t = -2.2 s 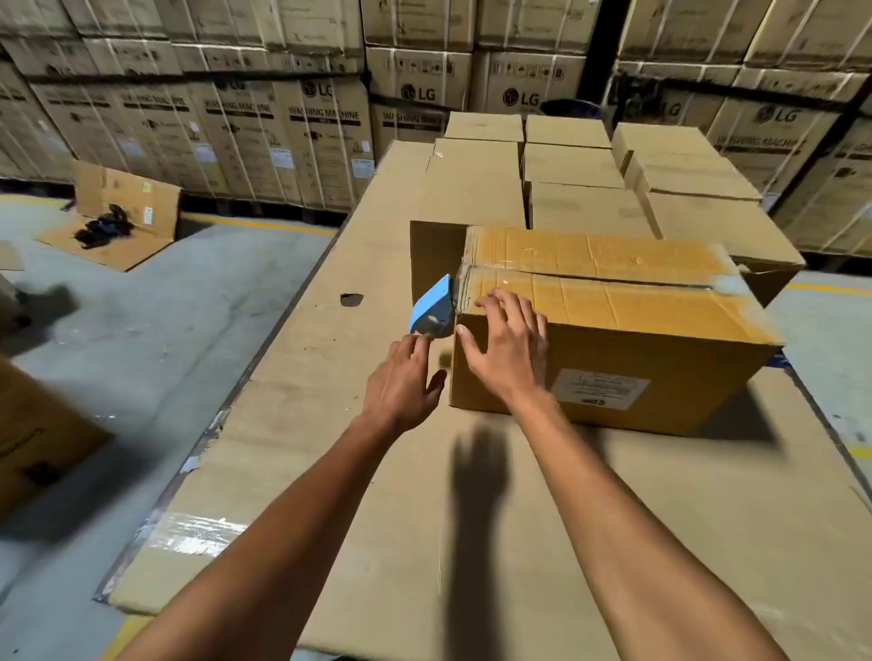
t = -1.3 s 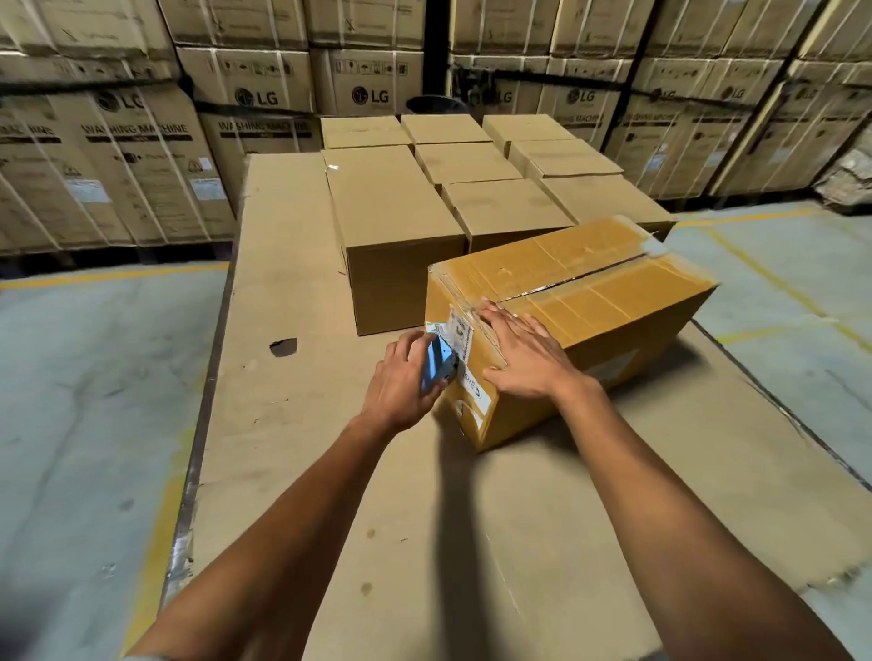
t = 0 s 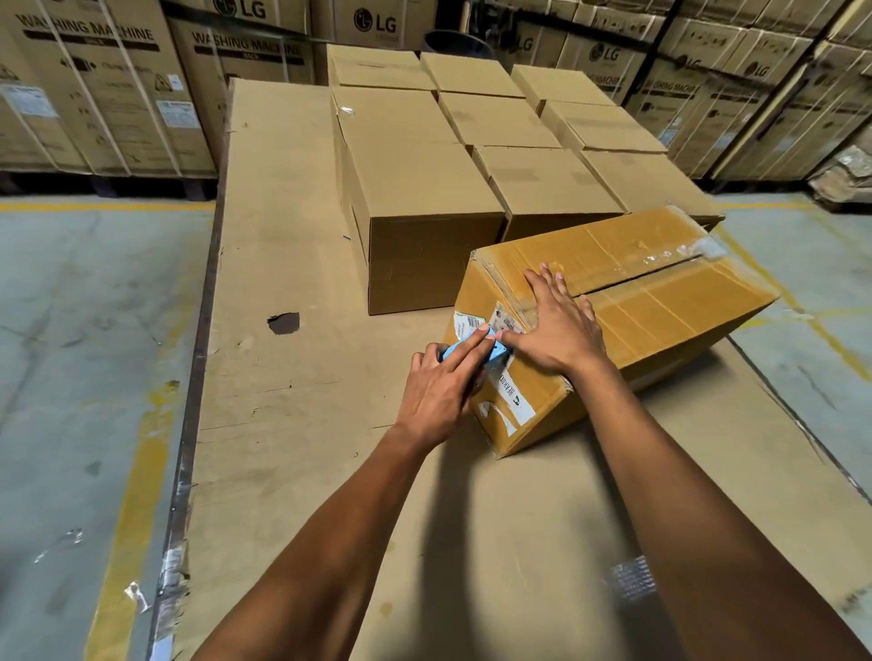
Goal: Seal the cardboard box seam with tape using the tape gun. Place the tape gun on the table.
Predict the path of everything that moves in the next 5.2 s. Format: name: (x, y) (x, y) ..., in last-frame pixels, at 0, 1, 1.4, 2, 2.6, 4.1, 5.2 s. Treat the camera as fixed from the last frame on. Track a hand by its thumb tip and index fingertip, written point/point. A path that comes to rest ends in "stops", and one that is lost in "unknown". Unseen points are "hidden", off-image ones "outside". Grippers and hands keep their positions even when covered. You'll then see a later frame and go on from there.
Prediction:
blue tape gun with tape roll: (477, 357) (454, 415) (458, 417) (433, 386) (410, 391) (379, 413) (375, 412)
left hand: (482, 375)/(486, 330) (452, 403)/(454, 374) (434, 385)/(442, 375) (407, 360)/(429, 355) (389, 322)/(416, 342) (382, 420)/(376, 375) (524, 336)/(496, 296)
right hand: (496, 328)/(532, 265) (494, 324)/(532, 264) (492, 325)/(533, 263) (488, 387)/(439, 316) (439, 390)/(406, 350) (400, 430)/(390, 393) (530, 299)/(518, 273)

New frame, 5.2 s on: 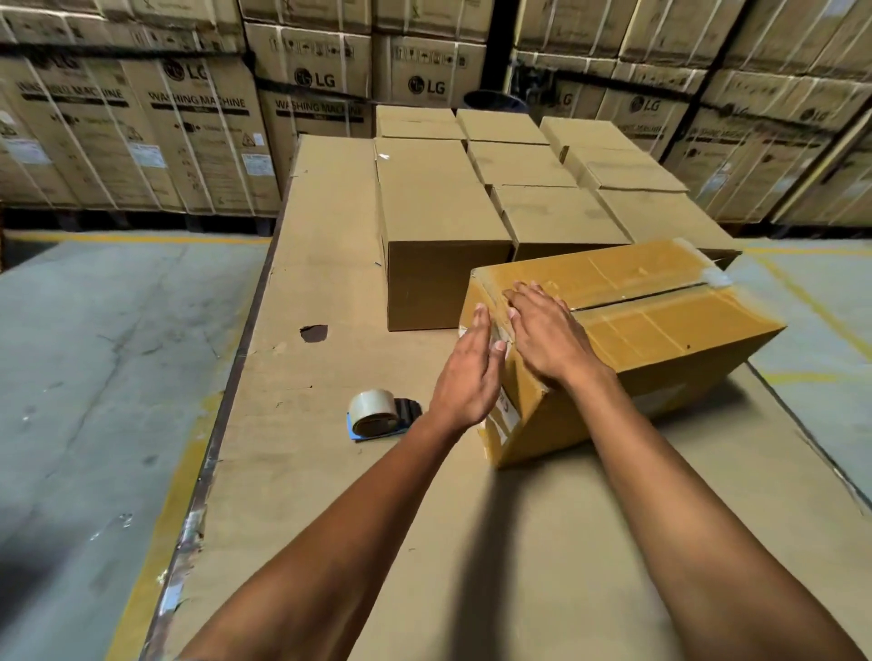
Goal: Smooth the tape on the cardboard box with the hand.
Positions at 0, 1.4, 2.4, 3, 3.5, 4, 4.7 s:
left hand: (502, 340)/(483, 307) (499, 319)/(473, 320) (490, 331)/(480, 329) (488, 338)/(480, 327) (486, 344)/(480, 324) (495, 337)/(485, 336) (496, 337)/(491, 344)
right hand: (512, 309)/(506, 288) (512, 312)/(542, 279) (520, 307)/(541, 280) (525, 307)/(535, 278) (527, 311)/(529, 279) (526, 317)/(540, 289) (524, 319)/(546, 287)

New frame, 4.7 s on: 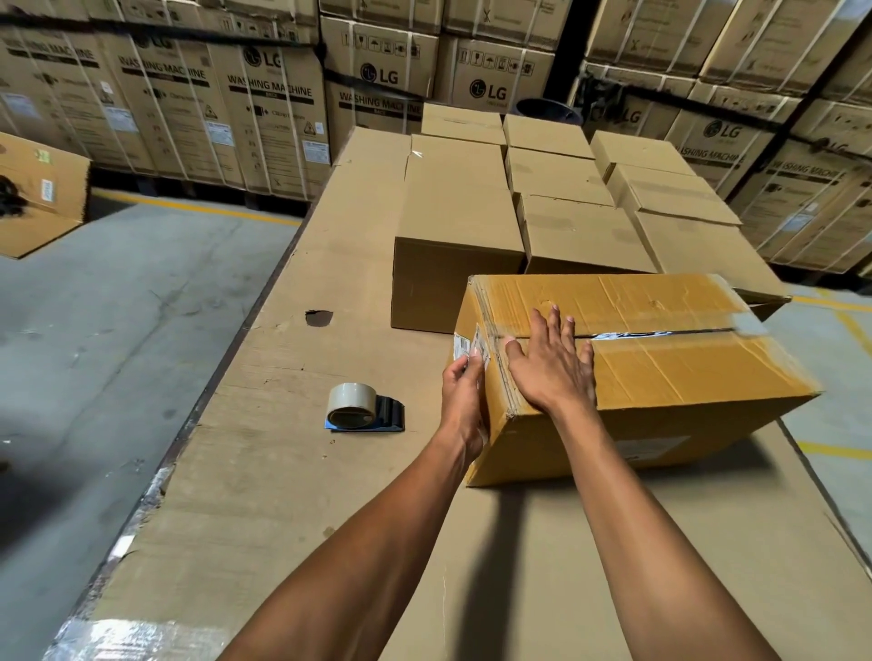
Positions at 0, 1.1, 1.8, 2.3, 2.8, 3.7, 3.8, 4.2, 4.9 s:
left hand: (480, 349)/(477, 356) (476, 323)/(483, 352) (466, 357)/(468, 355) (471, 366)/(471, 357) (472, 330)/(480, 353) (471, 333)/(472, 317) (467, 337)/(468, 320) (477, 334)/(470, 325) (476, 331)/(471, 309)
right hand: (508, 334)/(541, 305) (513, 320)/(545, 297) (522, 326)/(535, 294) (519, 334)/(540, 298) (509, 325)/(549, 300) (519, 325)/(533, 297) (508, 322)/(534, 298) (504, 326)/(528, 299) (508, 327)/(508, 297)

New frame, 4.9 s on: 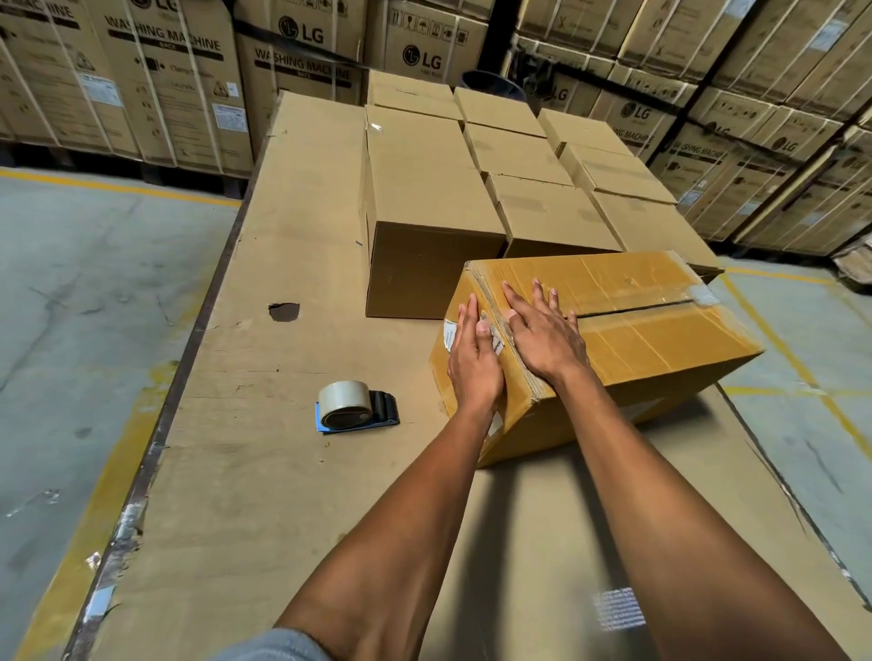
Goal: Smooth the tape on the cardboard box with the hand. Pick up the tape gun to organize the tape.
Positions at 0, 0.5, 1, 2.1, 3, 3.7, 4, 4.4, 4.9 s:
blue tape gun with tape roll: (354, 408) (354, 408) (354, 408) (354, 408) (354, 408) (371, 407) (373, 407) (371, 399) (382, 386)
left hand: (483, 319)/(472, 296) (480, 316)/(471, 293) (506, 330)/(475, 303) (503, 340)/(481, 314) (464, 357)/(449, 336) (372, 415)/(363, 371) (379, 413)/(368, 380) (373, 408)/(365, 376) (388, 402)/(377, 364)
right hand: (513, 313)/(508, 283) (515, 313)/(508, 283) (511, 314)/(505, 284) (518, 344)/(506, 310) (506, 336)/(513, 296) (398, 426)/(401, 394) (393, 421)/(391, 393) (402, 412)/(394, 391) (402, 378)/(412, 380)

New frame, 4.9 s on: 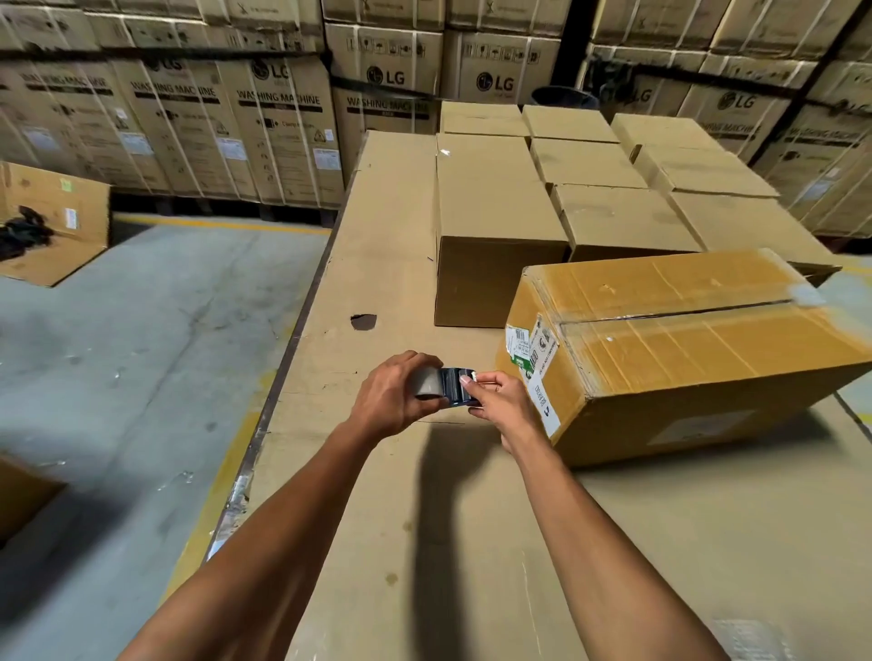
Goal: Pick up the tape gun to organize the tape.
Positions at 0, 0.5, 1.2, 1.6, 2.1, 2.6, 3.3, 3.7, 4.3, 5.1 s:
blue tape gun with tape roll: (444, 386) (459, 389) (458, 389) (456, 390) (454, 391) (453, 391) (455, 391) (459, 390) stops
left hand: (447, 399)/(438, 364) (460, 402)/(446, 363) (460, 400)/(446, 362) (458, 402)/(445, 363) (460, 402)/(443, 364) (455, 404)/(442, 364) (461, 403)/(444, 364) stops
right hand: (462, 379)/(472, 382) (492, 377)/(495, 378) (487, 376)/(492, 375) (475, 382)/(484, 379) (460, 388)/(471, 380) (467, 388)/(470, 386) (463, 409)/(479, 367) (476, 382)/(490, 371) (490, 385)/(491, 374) (484, 385)/(492, 379)

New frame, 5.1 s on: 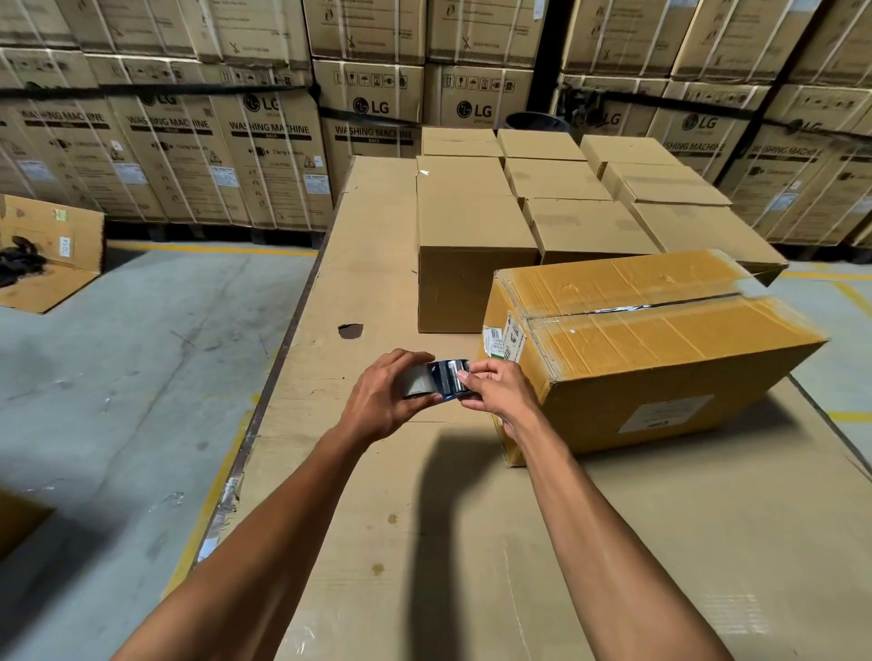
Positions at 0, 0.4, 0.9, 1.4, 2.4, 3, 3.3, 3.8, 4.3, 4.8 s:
blue tape gun with tape roll: (436, 379) (439, 377) (441, 383) (440, 374) (441, 375) (436, 369) (433, 365) (423, 343) (423, 342) (425, 332)
left hand: (442, 396)/(429, 358) (445, 393)/(435, 357) (444, 399)/(436, 364) (446, 391)/(433, 354) (440, 394)/(432, 355) (445, 390)/(429, 342) (444, 382)/(415, 324) (436, 366)/(379, 322) (457, 363)/(377, 303) (449, 359)/(375, 285)
right hand: (459, 377)/(466, 372) (464, 368)/(476, 361) (469, 374)/(472, 376) (458, 364)/(461, 370) (462, 371)/(464, 374) (469, 360)/(470, 365) (469, 357)/(470, 360) (470, 352)/(466, 354) (475, 353)/(473, 354) (487, 349)/(485, 345)

